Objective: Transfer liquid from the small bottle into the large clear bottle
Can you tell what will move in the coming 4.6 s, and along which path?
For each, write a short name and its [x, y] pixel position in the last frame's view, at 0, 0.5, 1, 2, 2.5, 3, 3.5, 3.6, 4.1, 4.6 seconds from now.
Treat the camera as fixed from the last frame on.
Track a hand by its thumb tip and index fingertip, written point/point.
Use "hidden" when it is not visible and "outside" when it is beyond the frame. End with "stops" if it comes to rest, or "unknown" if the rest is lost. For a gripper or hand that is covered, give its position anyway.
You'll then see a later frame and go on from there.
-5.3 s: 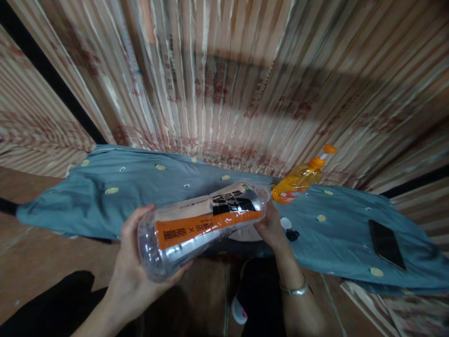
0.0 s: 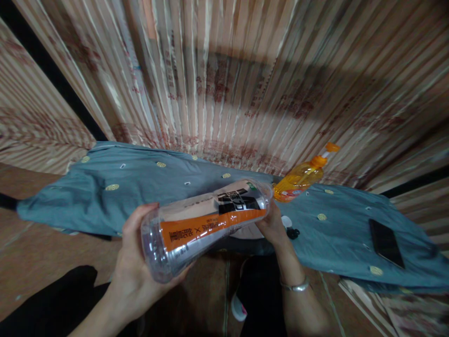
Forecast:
large clear bottle with orange label: hidden [202, 222] [186, 217] [189, 215] [190, 218] [189, 223] [188, 222] [188, 222] [187, 224] [188, 227]

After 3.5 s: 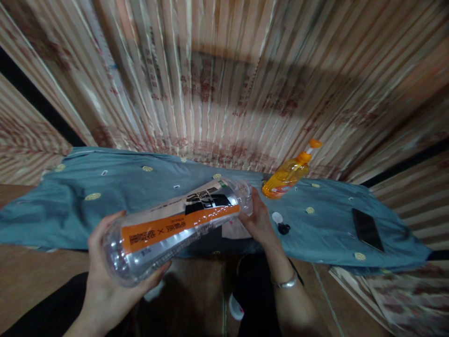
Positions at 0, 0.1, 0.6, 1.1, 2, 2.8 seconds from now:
left hand: [168, 256]/[116, 207] [170, 257]/[115, 208] [165, 263]/[121, 212] [158, 262]/[114, 211] [168, 256]/[118, 204] [169, 254]/[122, 206]

